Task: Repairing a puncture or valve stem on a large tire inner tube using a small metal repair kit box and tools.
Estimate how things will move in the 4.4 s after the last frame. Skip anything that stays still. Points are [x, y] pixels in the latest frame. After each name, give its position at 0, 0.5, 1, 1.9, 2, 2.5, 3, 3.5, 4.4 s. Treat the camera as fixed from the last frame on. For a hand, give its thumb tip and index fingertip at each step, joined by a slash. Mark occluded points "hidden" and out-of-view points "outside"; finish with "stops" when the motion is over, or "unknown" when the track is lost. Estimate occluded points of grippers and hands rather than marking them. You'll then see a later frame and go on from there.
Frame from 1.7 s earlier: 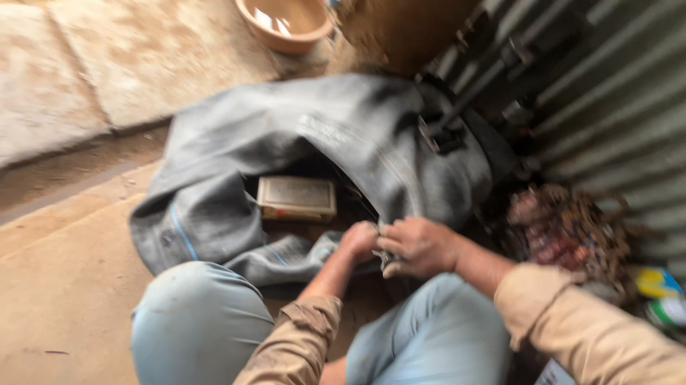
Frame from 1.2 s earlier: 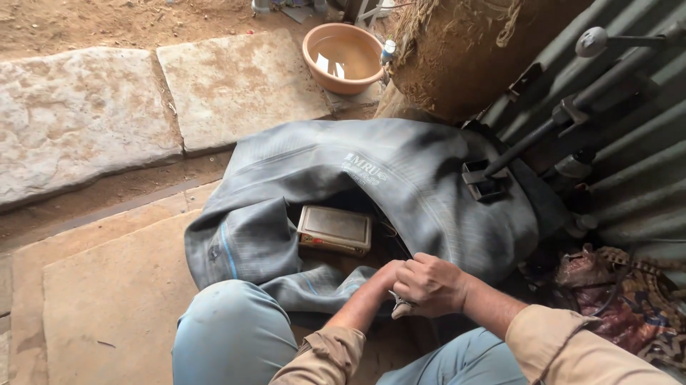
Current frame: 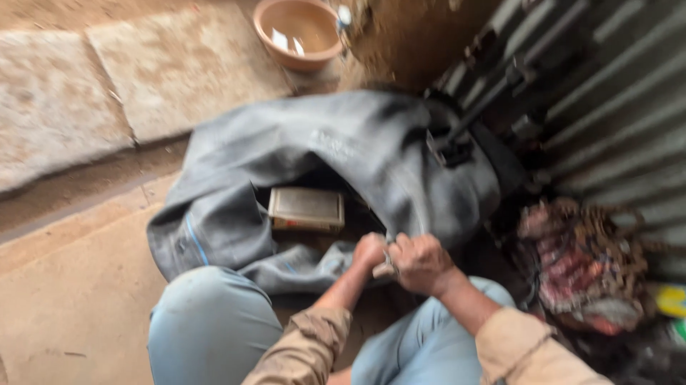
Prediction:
cross-shaped metal valve tool: [389, 262] [386, 239] [359, 220] [390, 240] [391, 236] [389, 243] [386, 254] [374, 253] [361, 254]
left hand: [390, 253]/[385, 252] [387, 243]/[386, 250] [345, 222]/[347, 218] [356, 226]/[349, 214] [358, 224]/[352, 211] [388, 256]/[398, 214] [396, 241]/[389, 233] [375, 239]/[357, 264] [356, 238]/[348, 262]
right hand: [378, 269]/[401, 259] [386, 266]/[391, 210] [370, 238]/[371, 241] [392, 246]/[393, 250] [392, 242]/[393, 248] [385, 254]/[387, 254] [383, 270]/[388, 270] [377, 268]/[386, 269] [373, 265]/[378, 264]

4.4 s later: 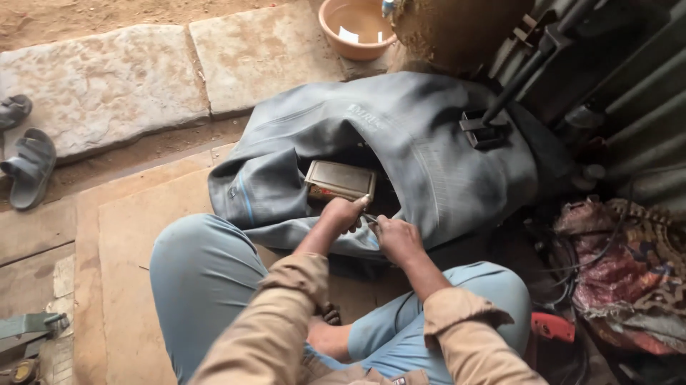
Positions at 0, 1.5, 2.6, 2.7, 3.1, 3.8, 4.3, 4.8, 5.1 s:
cross-shaped metal valve tool: [363, 214] [387, 209] [364, 223] [369, 217] [377, 218] [371, 212] [366, 210] [369, 220] [374, 215]
left hand: [362, 200]/[353, 222] [392, 219]/[377, 208] [364, 206]/[364, 237] [370, 205]/[359, 233] [362, 231]/[381, 203] [385, 199]/[365, 221] [357, 211]/[377, 191] [366, 233]/[369, 213] [379, 225]/[363, 220]
right hand: [370, 224]/[378, 225] [381, 213]/[386, 218] [372, 223]/[378, 223] [372, 219]/[379, 221] [378, 226]/[385, 215] [371, 220]/[376, 222] [366, 222]/[376, 225] [371, 222]/[376, 225] [375, 222]/[379, 222]

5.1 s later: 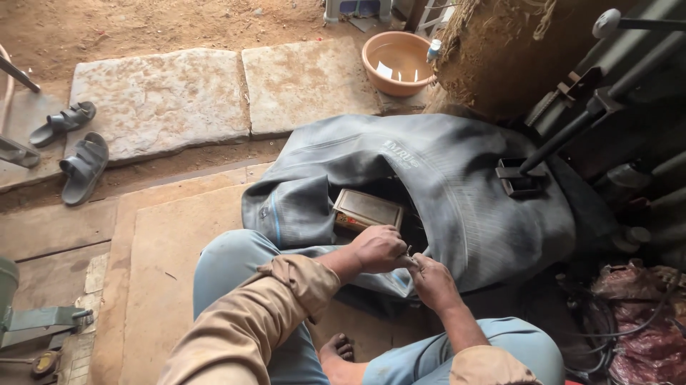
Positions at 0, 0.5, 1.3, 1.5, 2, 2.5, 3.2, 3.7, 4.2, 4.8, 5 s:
cross-shaped metal valve tool: [408, 257] [389, 261] [394, 259] [397, 258] [399, 258] [397, 254] [398, 257] [394, 257] [394, 256] [399, 257] [396, 252]
left hand: [412, 268]/[396, 260] [404, 242]/[397, 267] [378, 273]/[397, 253] [379, 280]/[394, 256] [402, 283]/[398, 253] [413, 238]/[385, 253] [389, 257]/[411, 239] [405, 263]/[384, 261] [389, 242]/[382, 242] [407, 251]/[395, 251] [405, 257]/[395, 254]

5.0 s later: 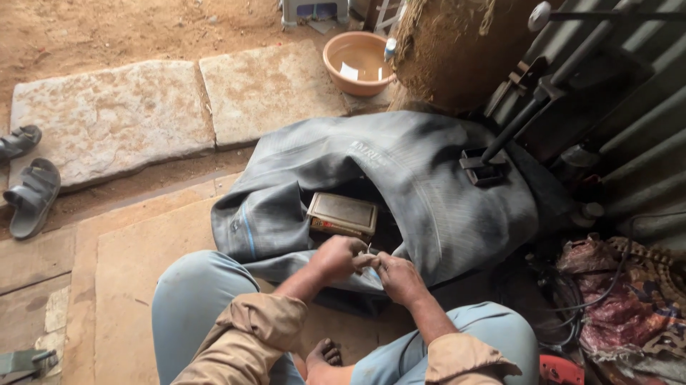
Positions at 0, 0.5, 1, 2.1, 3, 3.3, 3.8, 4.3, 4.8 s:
left hand: [376, 259]/[367, 257] [374, 256]/[363, 259] [369, 241]/[357, 256] [347, 253]/[355, 222] [370, 246]/[358, 268] [347, 260]/[352, 246] [360, 275]/[377, 261] [362, 279]/[377, 263] [374, 249]/[367, 264]

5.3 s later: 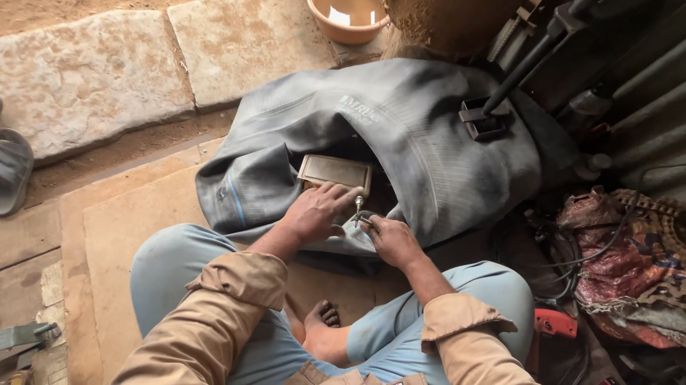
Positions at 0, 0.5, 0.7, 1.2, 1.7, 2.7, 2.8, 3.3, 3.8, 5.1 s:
left hand: [344, 227]/[356, 186] [368, 216]/[354, 224] [362, 202]/[357, 225] [339, 227]/[370, 201] [369, 214]/[361, 215] [365, 212]/[352, 227] [361, 205]/[352, 229] [350, 240]/[369, 216] [359, 205]/[350, 203] [369, 203]/[365, 199]

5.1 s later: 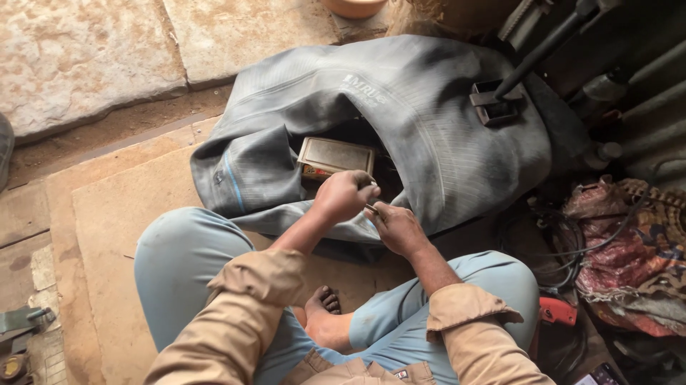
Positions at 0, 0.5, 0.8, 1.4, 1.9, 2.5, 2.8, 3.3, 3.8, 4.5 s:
cross-shaped metal valve tool: [371, 199] [359, 203] [360, 202] [362, 211] [473, 193] [391, 207] [381, 209] [367, 209] [358, 200] [353, 209]
left hand: [376, 190]/[371, 185] [351, 202]/[354, 215] [362, 211]/[353, 219] [353, 208]/[351, 209] [347, 198]/[340, 191] [334, 177]/[331, 174] [337, 179]/[334, 176] [356, 189]/[359, 186] [349, 190]/[349, 196] [353, 204]/[350, 207]
right hand: [365, 211]/[373, 214] [367, 208]/[374, 210] [368, 209]/[376, 212] [380, 212]/[373, 218] [450, 200]/[437, 200] [393, 211]/[384, 219] [385, 210]/[377, 220] [370, 215]/[361, 224] [379, 199]/[368, 205] [362, 215]/[355, 224]

